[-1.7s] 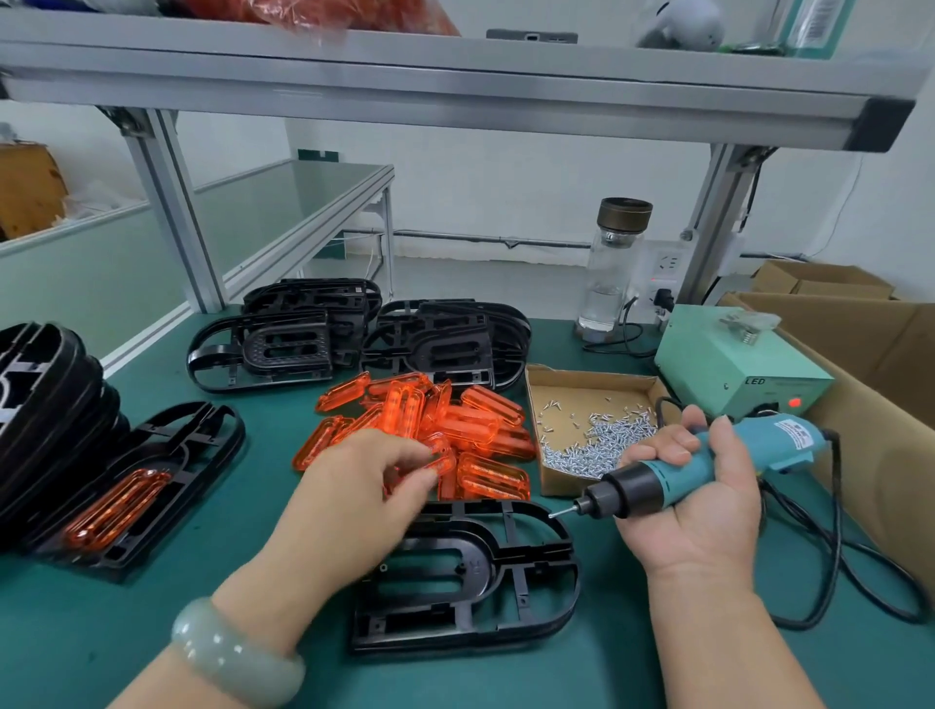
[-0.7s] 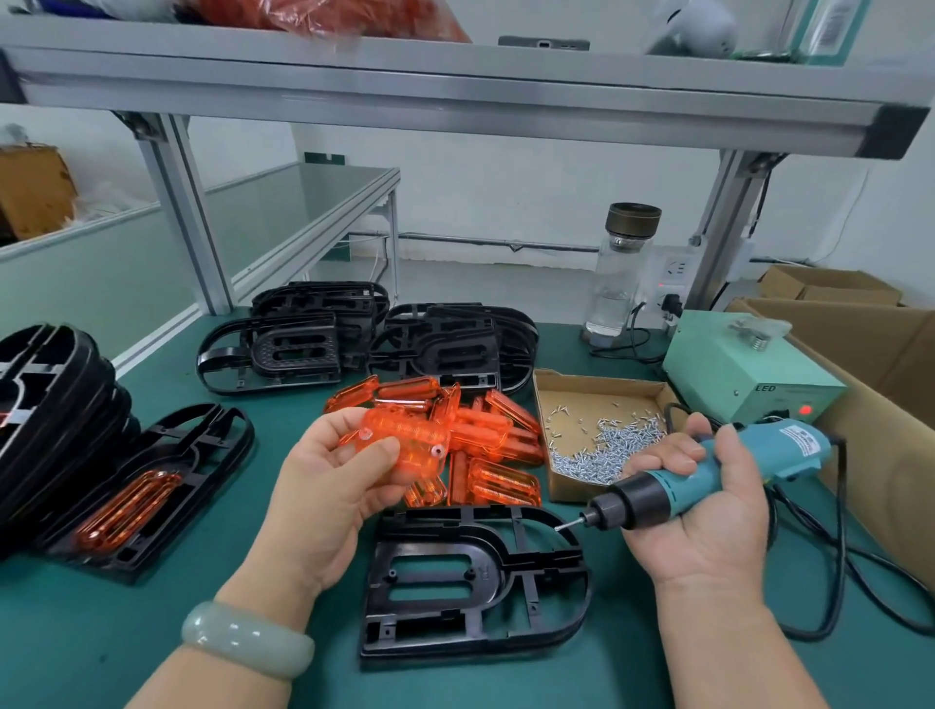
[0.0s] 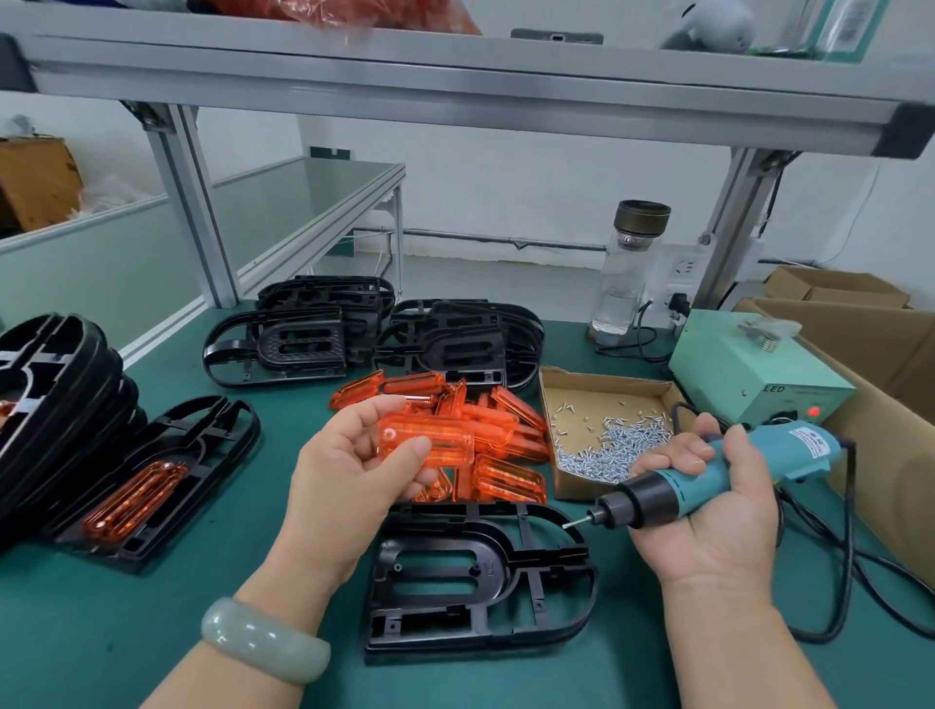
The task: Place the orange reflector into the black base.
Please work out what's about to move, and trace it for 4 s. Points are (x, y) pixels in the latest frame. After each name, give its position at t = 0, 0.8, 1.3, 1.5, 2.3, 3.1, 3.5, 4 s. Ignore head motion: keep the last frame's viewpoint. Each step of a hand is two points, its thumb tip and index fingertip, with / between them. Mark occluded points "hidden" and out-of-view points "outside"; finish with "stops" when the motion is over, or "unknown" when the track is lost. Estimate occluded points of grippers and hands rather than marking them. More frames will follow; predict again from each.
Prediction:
orange reflector: (425, 441) (429, 541) (436, 569) (437, 572) (468, 578) (492, 578) (506, 577) (506, 577)
black plastic base: (479, 577) (479, 577) (479, 577) (479, 577) (508, 583) (537, 590) stops
left hand: (427, 444)/(409, 398) (439, 504)/(445, 504) (458, 534)/(442, 533) (450, 541)/(432, 542) (471, 569)/(478, 569) (575, 449)/(579, 445) (597, 407)/(600, 419) (513, 434)/(523, 415)

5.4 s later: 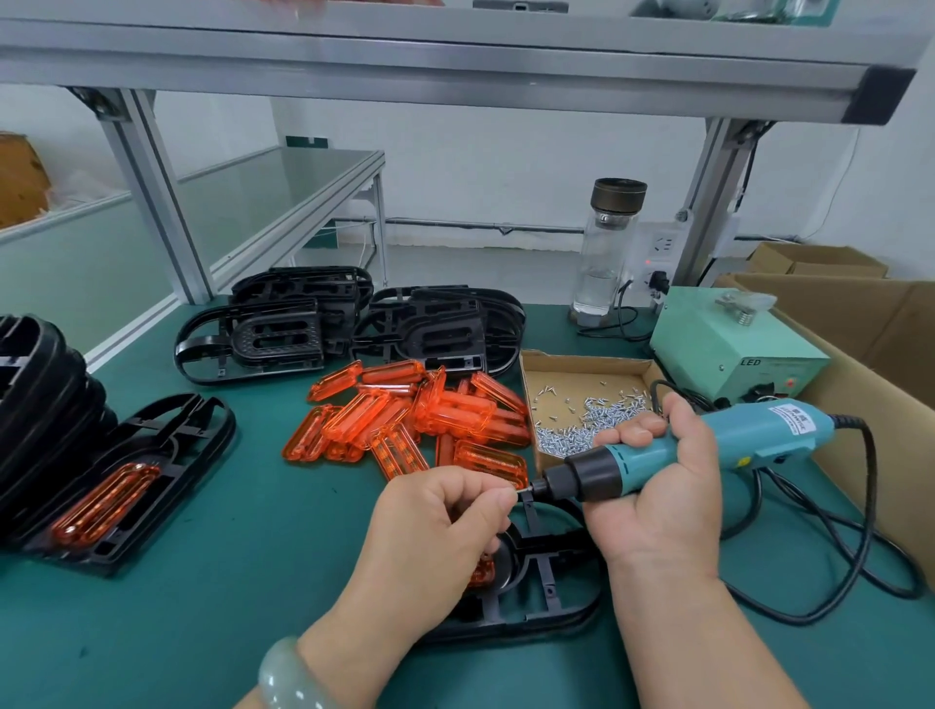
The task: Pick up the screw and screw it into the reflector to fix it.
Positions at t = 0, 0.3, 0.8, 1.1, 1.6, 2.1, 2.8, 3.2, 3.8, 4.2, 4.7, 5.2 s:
teal electric screwdriver: (684, 450) (686, 450) (697, 437) (696, 418) (686, 408) (608, 359) (610, 364) (606, 364) (654, 389) (671, 398) (731, 423) (764, 423)
orange reflector: (476, 570) (476, 570) (463, 561) (480, 561) (483, 563) (483, 565) (476, 567) (477, 568) (479, 568) (479, 572) (468, 564) (513, 555)
small silver screw: (516, 493) (512, 497) (516, 517) (526, 541) (513, 551) hidden hidden hidden hidden hidden hidden hidden
left hand: (507, 489)/(523, 489) (507, 488)/(503, 465) (479, 544)/(483, 537) (493, 542)/(500, 534) (491, 544)/(501, 534) (491, 543)/(501, 535) (492, 540)/(503, 531) (493, 541)/(501, 534) (492, 540)/(497, 536) (496, 544)/(502, 532) (481, 544)/(482, 543) (549, 401)/(565, 386)
right hand: (666, 391)/(668, 411) (663, 390)/(666, 403) (668, 381)/(677, 395) (645, 383)/(657, 380) (616, 392)/(629, 376) (512, 409)/(521, 369) (518, 404)/(519, 369) (515, 413)/(520, 387) (553, 414)/(563, 375) (560, 427)/(571, 377) (708, 380)/(714, 368) (718, 381)/(733, 379)

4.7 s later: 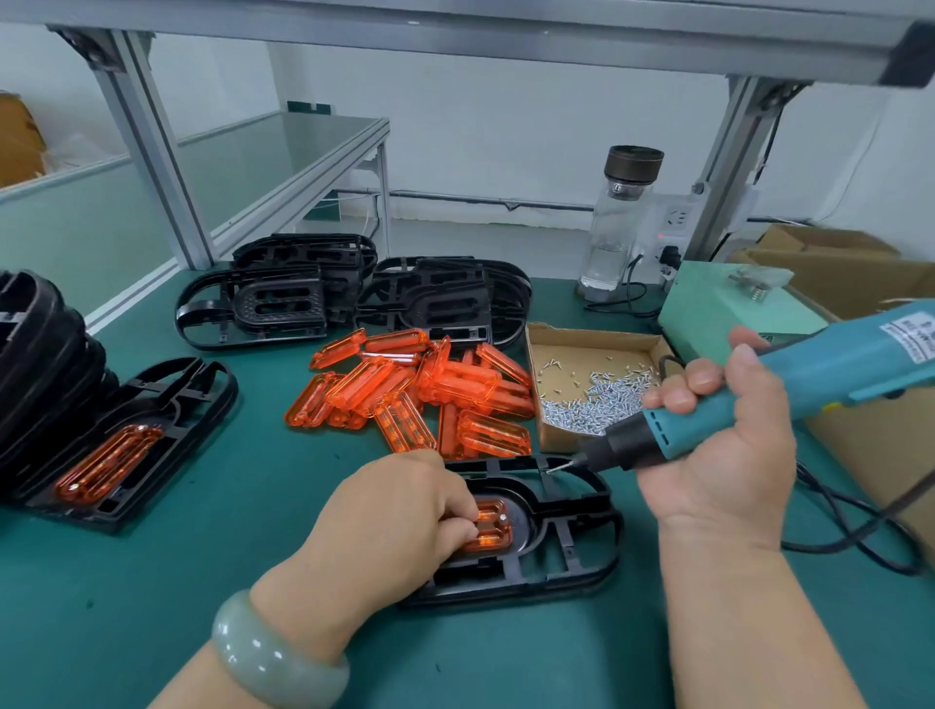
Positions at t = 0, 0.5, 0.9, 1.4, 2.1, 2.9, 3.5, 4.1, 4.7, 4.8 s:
teal electric screwdriver: (745, 395) (778, 397) (789, 394) (779, 392) (774, 391) (765, 401) (705, 421) (689, 425) stops
left hand: (484, 511)/(485, 511) (556, 372)/(572, 358) (540, 407)/(545, 409) (580, 378)/(600, 384) (580, 352)/(596, 345) (533, 343)/(543, 372) (456, 444)/(468, 429) (491, 465)/(507, 465) (504, 473)/(520, 472) (506, 474)/(521, 475)
right hand: (723, 350)/(730, 338) (732, 353)/(749, 351) (733, 349)/(748, 349) (723, 349)/(739, 346) (723, 348)/(739, 347) (729, 348)/(737, 358) (702, 362)/(697, 370) (705, 372)/(690, 371) (686, 367)/(680, 374) (684, 367)/(678, 374)

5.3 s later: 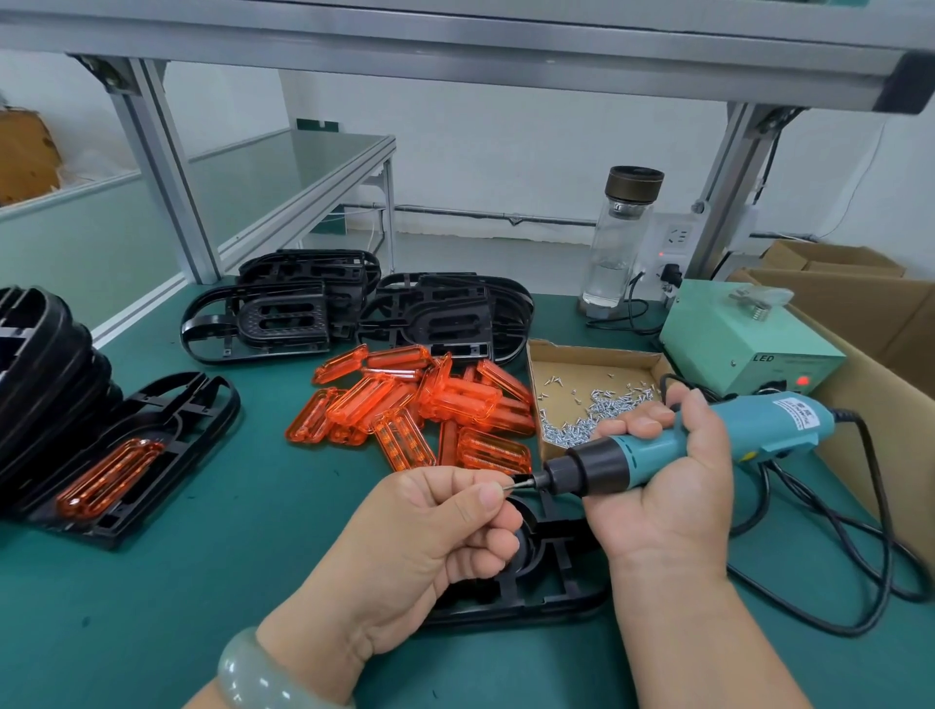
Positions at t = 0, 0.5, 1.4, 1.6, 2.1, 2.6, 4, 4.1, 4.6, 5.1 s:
teal electric screwdriver: (685, 441) (704, 435) (704, 437) (702, 437) (717, 443) (713, 439) (688, 409) (689, 406) (679, 400) (643, 375)
orange reflector: (480, 550) (480, 550) (480, 550) (480, 550) (480, 550) (478, 544) (514, 551) stops
black plastic base: (508, 560) (508, 560) (508, 560) (508, 560) (508, 560) (518, 552) (548, 559) stops
small silver screw: (507, 488) (511, 484) (507, 483) (504, 483) (513, 477) (508, 483) (484, 536) (485, 537) hidden hidden
left hand: (505, 500)/(520, 501) (501, 483)/(519, 478) (503, 493)/(514, 483) (496, 488)/(509, 478) (436, 495)/(437, 453) (449, 533)/(454, 455) (506, 624)/(484, 455) stops
right hand: (677, 384)/(676, 395) (687, 381)/(697, 387) (687, 385)/(693, 389) (689, 383)/(694, 390) (704, 382)/(708, 397) (694, 380)/(697, 403) (605, 382)/(626, 374) (605, 384)/(624, 374) (588, 390)/(607, 372) (552, 387)/(563, 355)

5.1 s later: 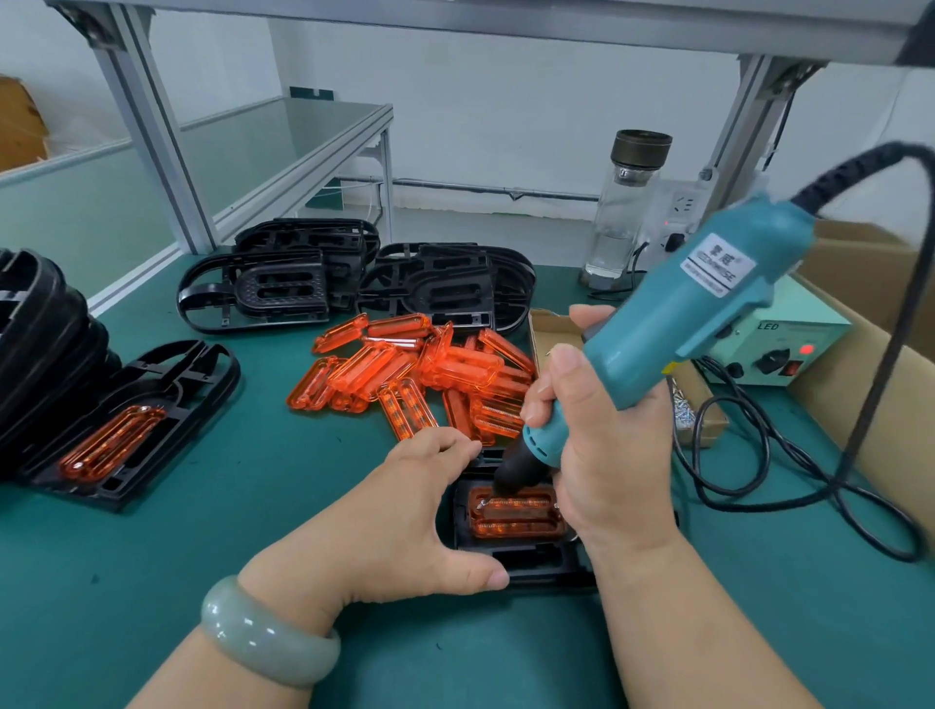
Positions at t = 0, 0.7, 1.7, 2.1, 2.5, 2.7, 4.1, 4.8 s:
teal electric screwdriver: (650, 333) (623, 310) (630, 307) (610, 311) (570, 297) (586, 307) (657, 350) (756, 374)
left hand: (513, 577)/(490, 422) (513, 569)/(496, 424) (514, 570)/(502, 433) (518, 570)/(505, 434) (519, 579)/(523, 469) (514, 575)/(509, 444) (519, 579)/(503, 439) (518, 489)/(496, 434)
right hand: (558, 346)/(569, 315) (528, 342)/(529, 303) (530, 339)/(532, 305) (510, 348)/(513, 310) (481, 350)/(481, 307) (494, 356)/(504, 335) (528, 383)/(545, 337) (726, 330)/(725, 315)

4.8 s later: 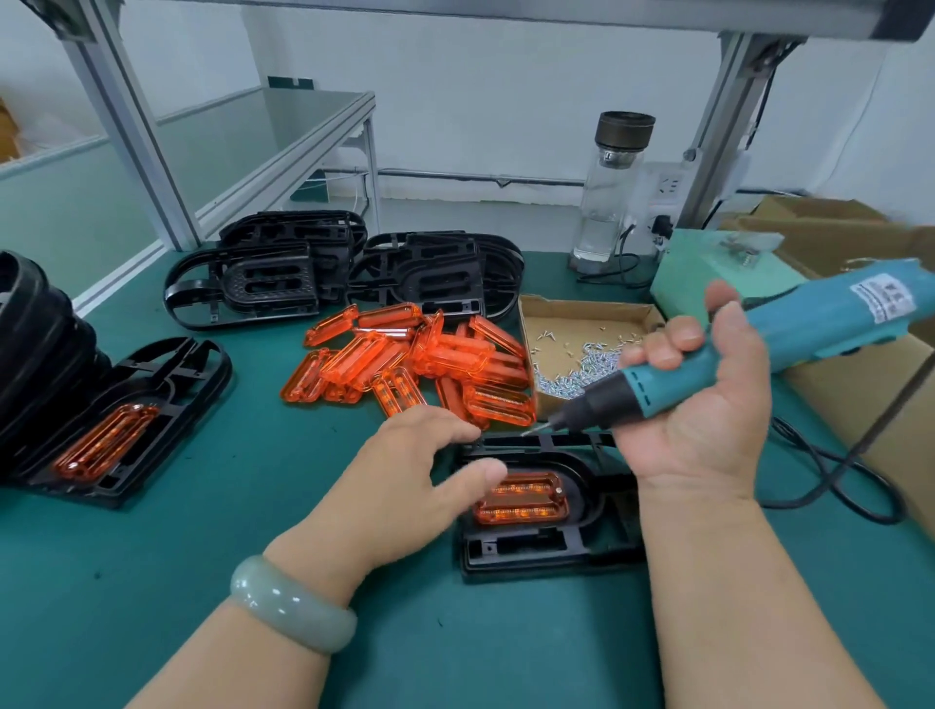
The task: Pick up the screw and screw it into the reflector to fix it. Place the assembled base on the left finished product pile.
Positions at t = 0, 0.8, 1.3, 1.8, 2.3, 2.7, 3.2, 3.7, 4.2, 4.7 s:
teal electric screwdriver: (738, 348) (725, 375) (707, 378) (686, 381) (684, 383) (679, 383) (663, 390) (650, 386) (653, 384) (666, 384)
orange reflector: (519, 498) (483, 516) (247, 438) (188, 424) (129, 410) (119, 413) (107, 417) stops
black plastic base: (555, 504) (528, 518) (268, 418) (195, 401) (125, 385) (128, 369) (130, 327) stops
black plastic base: (424, 273) (424, 273) (424, 273) (424, 273) (424, 273) (424, 273) (424, 273) (430, 268) (428, 247) (398, 253)
left hand: (512, 470)/(489, 418) (490, 444)/(488, 420) (219, 395)/(213, 386) unknown
right hand: (709, 306)/(708, 291) (728, 326)/(722, 320) (699, 331)/(703, 328) (692, 335)/(681, 323) (691, 337)/(680, 323) (674, 326)/(672, 328) (658, 338)/(653, 332) (651, 334)/(643, 324) (650, 335)/(641, 328) (662, 332)/(662, 327)

